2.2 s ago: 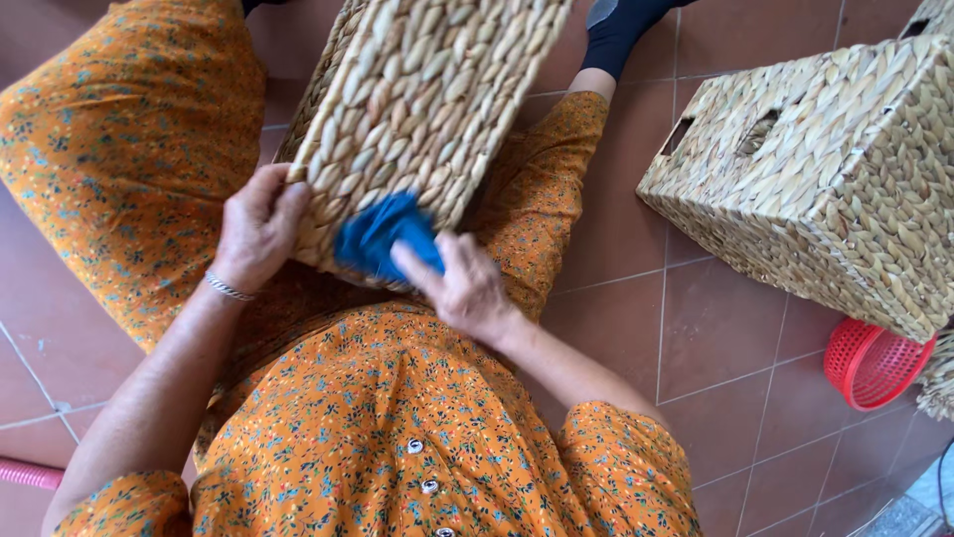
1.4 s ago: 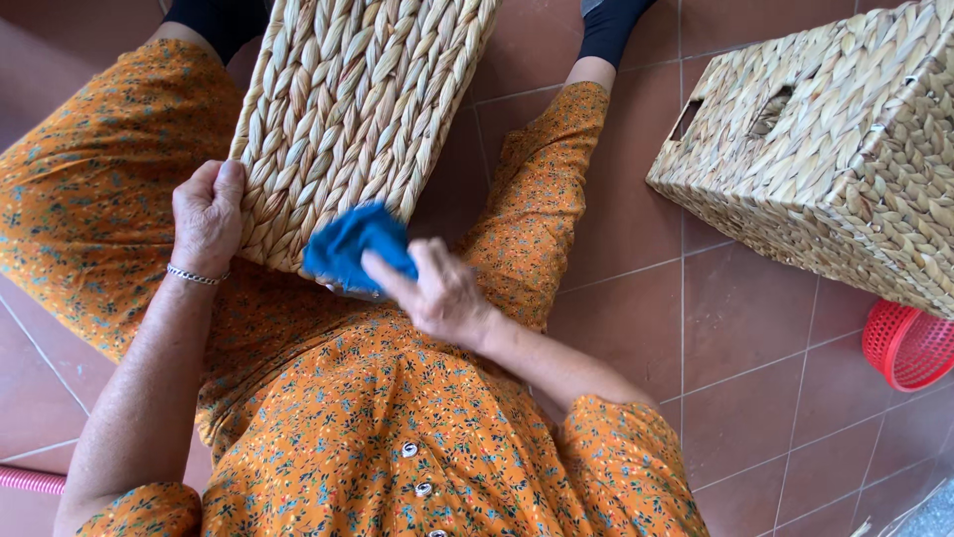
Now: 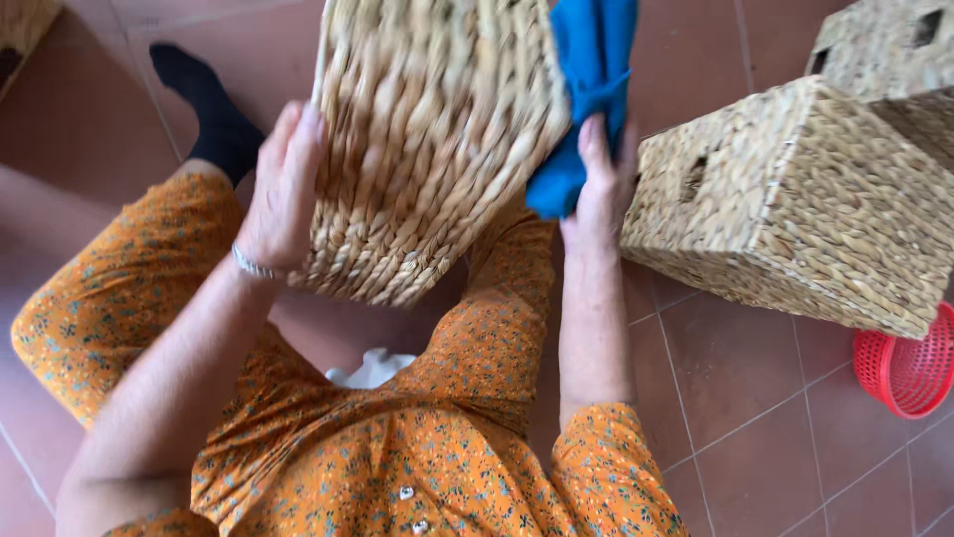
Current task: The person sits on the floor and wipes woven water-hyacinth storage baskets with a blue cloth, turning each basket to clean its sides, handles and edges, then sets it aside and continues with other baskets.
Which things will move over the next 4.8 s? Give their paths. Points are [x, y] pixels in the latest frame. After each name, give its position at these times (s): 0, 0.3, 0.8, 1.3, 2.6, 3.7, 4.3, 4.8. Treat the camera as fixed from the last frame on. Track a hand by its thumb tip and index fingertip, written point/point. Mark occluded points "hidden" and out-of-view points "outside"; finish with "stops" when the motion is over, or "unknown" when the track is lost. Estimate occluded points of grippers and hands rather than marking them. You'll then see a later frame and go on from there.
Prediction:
blue cloth: [587, 97] [566, 185] [385, 301] [410, 37] [336, 139] [435, 84] [476, 89] [424, 329]
woven water-hyacinth basket: [429, 142] [433, 158] [418, 174] [401, 204] [404, 207] [384, 217] [385, 212] [391, 196]
left hand: [312, 121]/[330, 140] [319, 235]/[359, 197] [285, 256]/[304, 286] [296, 275]/[326, 283] [288, 268]/[324, 269] [282, 275]/[299, 279] [278, 277]/[300, 269] [273, 261]/[294, 258]
right hand: [593, 121]/[612, 85] [584, 213]/[575, 173] [447, 350]/[427, 322] [428, 64]/[418, 3] [399, 141]/[358, 110] [457, 97]/[457, 47] [491, 78]/[502, 40] [464, 377]/[438, 345]

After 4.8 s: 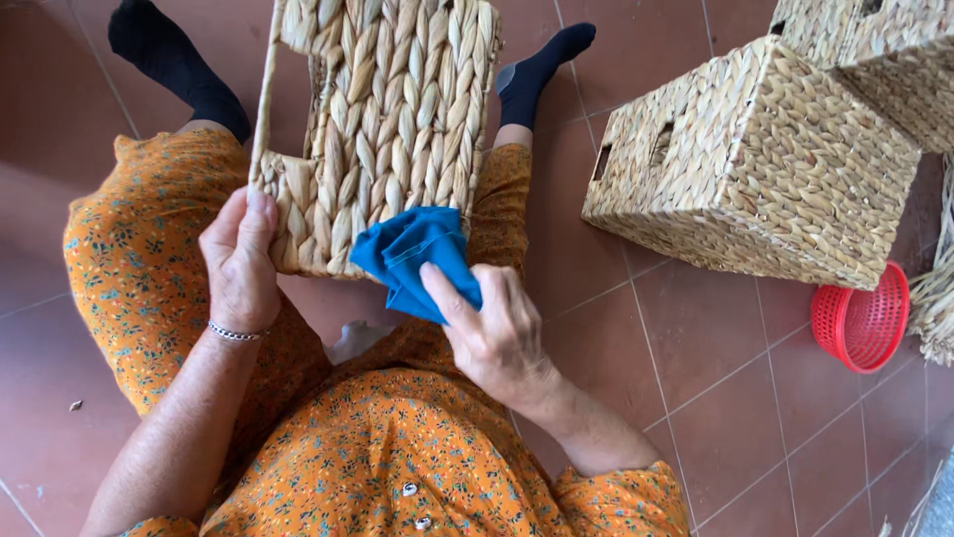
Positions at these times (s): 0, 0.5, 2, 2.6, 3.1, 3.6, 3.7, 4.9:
blue cloth: [414, 257] [422, 17] [415, 7] [386, 336] [489, 279] [502, 283] [500, 283] [856, 370]
woven water-hyacinth basket: [376, 134] [372, 153] [375, 158] [369, 150] [347, 165] [415, 139] [431, 123] [796, 225]
left hand: [260, 198]/[281, 198] [239, 198]/[293, 203] [265, 204]/[283, 232] [248, 193]/[266, 199] [201, 173]/[220, 197] [264, 118]/[293, 141] [252, 116]/[287, 136] [664, 125]/[687, 102]
right hand: [455, 306]/[429, 268] [437, 17]/outside [430, 3]/outside [414, 375]/[410, 334] [514, 285]/[501, 267] [523, 274]/[519, 261] [522, 269]/[514, 259] [921, 381]/[917, 373]

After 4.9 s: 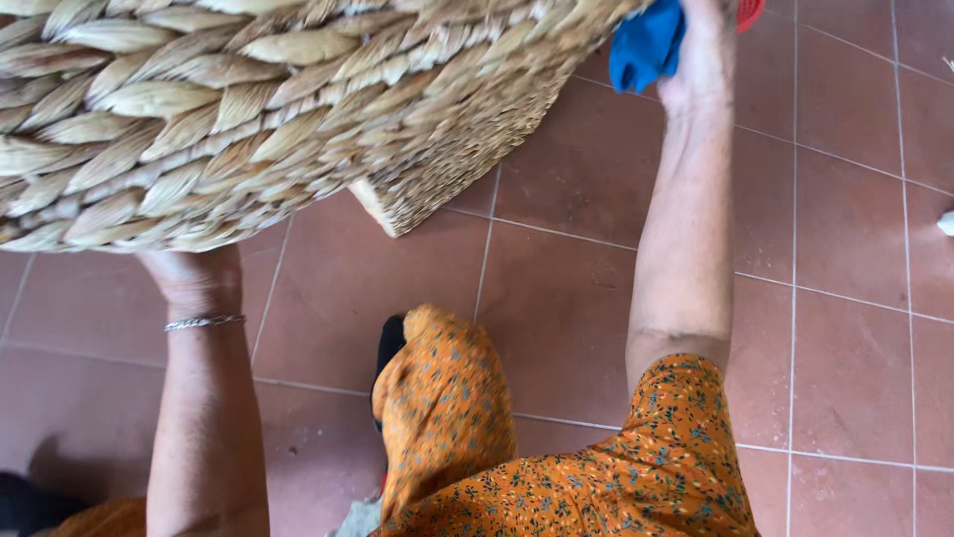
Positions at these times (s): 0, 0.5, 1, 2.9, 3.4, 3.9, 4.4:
blue cloth: [647, 45] [636, 70] [628, 90] [150, 256] [132, 267] [80, 230] [38, 196]
woven water-hyacinth basket: [283, 104] [332, 101] [333, 117] outside stops
left hand: [113, 189]/[138, 128] [308, 179]/[301, 161] [296, 160]/[304, 143] unknown

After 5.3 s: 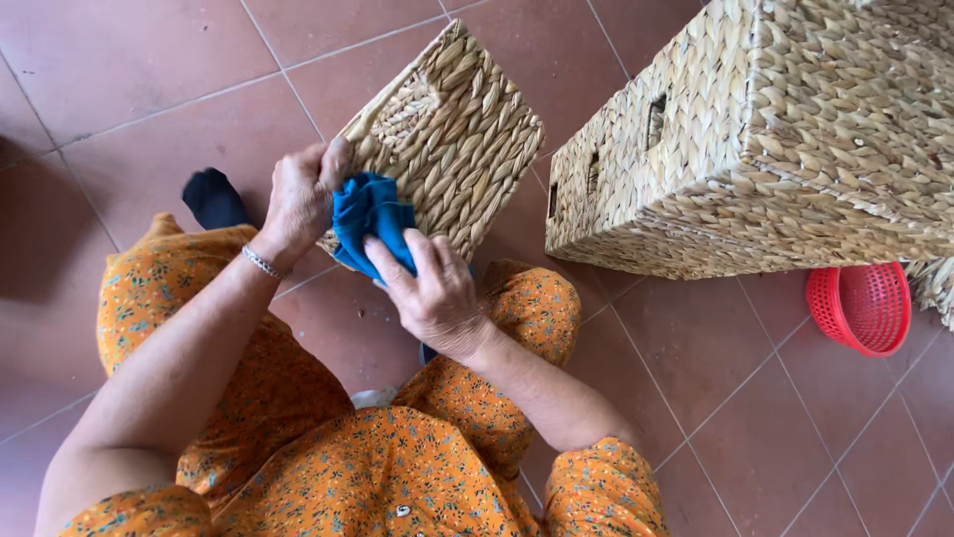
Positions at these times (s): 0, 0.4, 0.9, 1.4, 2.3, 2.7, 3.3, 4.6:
blue cloth: [371, 221] [476, 49] [442, 55] [319, 185] [430, 56] [308, 169] [438, 43] [489, 56]
woven water-hyacinth basket: [440, 149] [409, 175] [415, 166] [419, 125] [389, 146] [403, 111] [403, 148] [407, 143]
left hand: [345, 140]/[344, 165] [354, 146]/[355, 177] [337, 141]/[340, 176] [261, 108]/[330, 149] [287, 121]/[306, 137] [238, 81]/[320, 124] [316, 129]/[330, 136] [311, 124]/[327, 142]
right hand: [389, 259]/[382, 225] [472, 97]/[486, 51] [462, 97]/[462, 55] [366, 220]/[338, 192] [453, 97]/[448, 60] [360, 205]/[332, 171] [454, 84]/[456, 79] [484, 60]/[495, 15]

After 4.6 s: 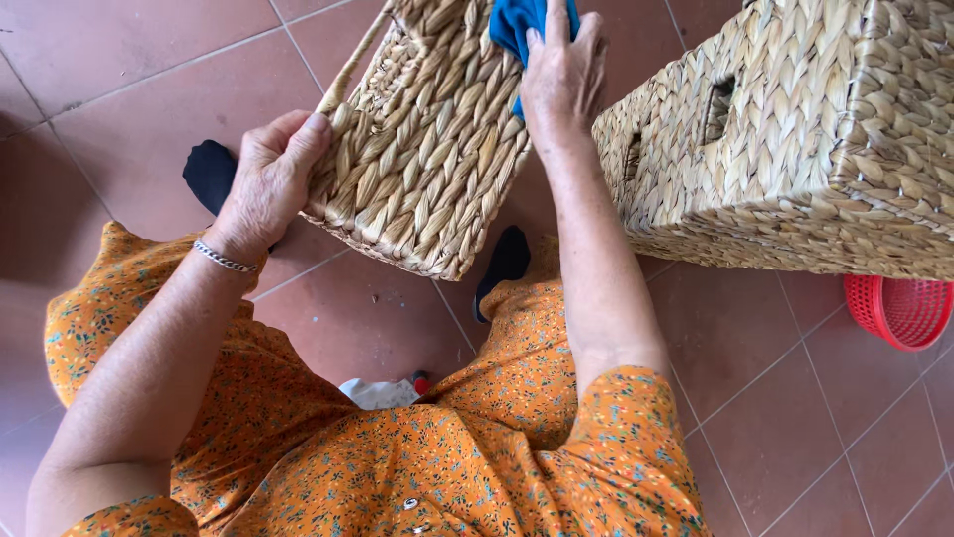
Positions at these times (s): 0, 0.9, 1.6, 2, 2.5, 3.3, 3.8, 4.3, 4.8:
blue cloth: [525, 27] [443, 27] [482, 15] [339, 125] [340, 151] [312, 214] [532, 49] [482, 135] [412, 165]
woven water-hyacinth basket: [425, 137] [420, 142] [398, 133] [430, 126] [416, 102] [411, 108] [433, 158] [382, 258] [440, 147]
left hand: [314, 119]/[334, 135] [306, 119]/[336, 129] [283, 97]/[313, 122] [278, 100]/[322, 150] [286, 97]/[310, 109] [273, 95]/[299, 104] [319, 177]/[343, 178] [372, 90]/[377, 131] [330, 188]/[339, 207]
right hand: [518, 31]/outside [458, 88]/[453, 60] [487, 68]/[485, 27] [394, 137]/[369, 99] [405, 188]/[382, 156] [382, 242]/[346, 208] [550, 49]/[554, 12] [507, 138]/[498, 96] [448, 202]/[434, 154]

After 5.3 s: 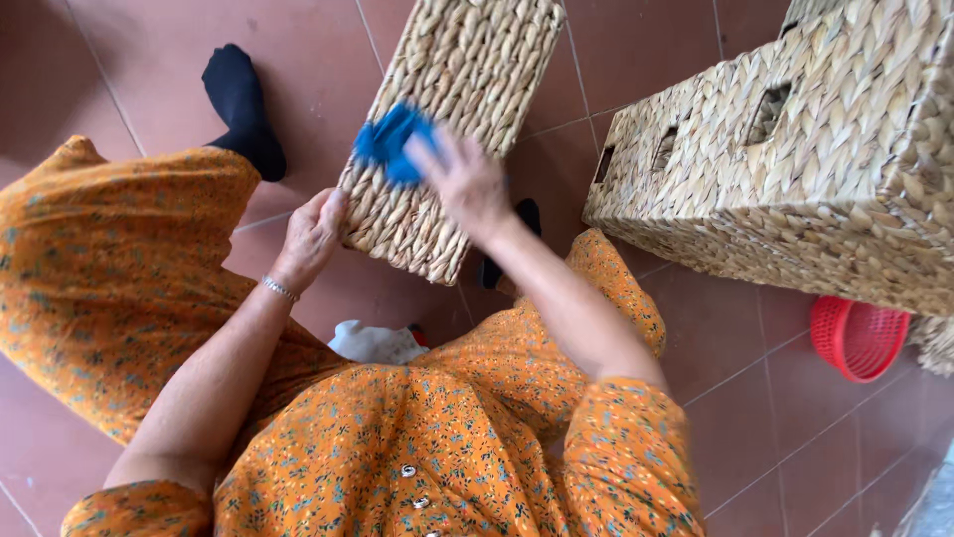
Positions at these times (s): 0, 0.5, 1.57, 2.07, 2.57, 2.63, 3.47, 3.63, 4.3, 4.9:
blue cloth: [395, 143] [387, 234] [476, 99] [359, 235] [488, 39] [481, 7] [518, 50] [460, 136] [447, 103] [435, 72]
woven water-hyacinth basket: [450, 127] [457, 123] [437, 175] [454, 142] [440, 146] [439, 146] [424, 154] [440, 150] [419, 158] [437, 155]
left hand: [336, 198]/[348, 199] [354, 174]/[361, 202] [334, 188]/[351, 220] [326, 181]/[343, 221] [338, 194]/[356, 222] [336, 191]/[357, 217] [323, 187]/[347, 210] [325, 187]/[348, 211] [310, 183]/[338, 208] [313, 180]/[343, 212]
right hand: [440, 164]/[415, 137] [398, 273]/[389, 238] [491, 118]/[493, 85] [396, 267]/[362, 249] outside [483, 18]/outside [511, 57]/[526, 12] [454, 183]/[462, 144] unknown

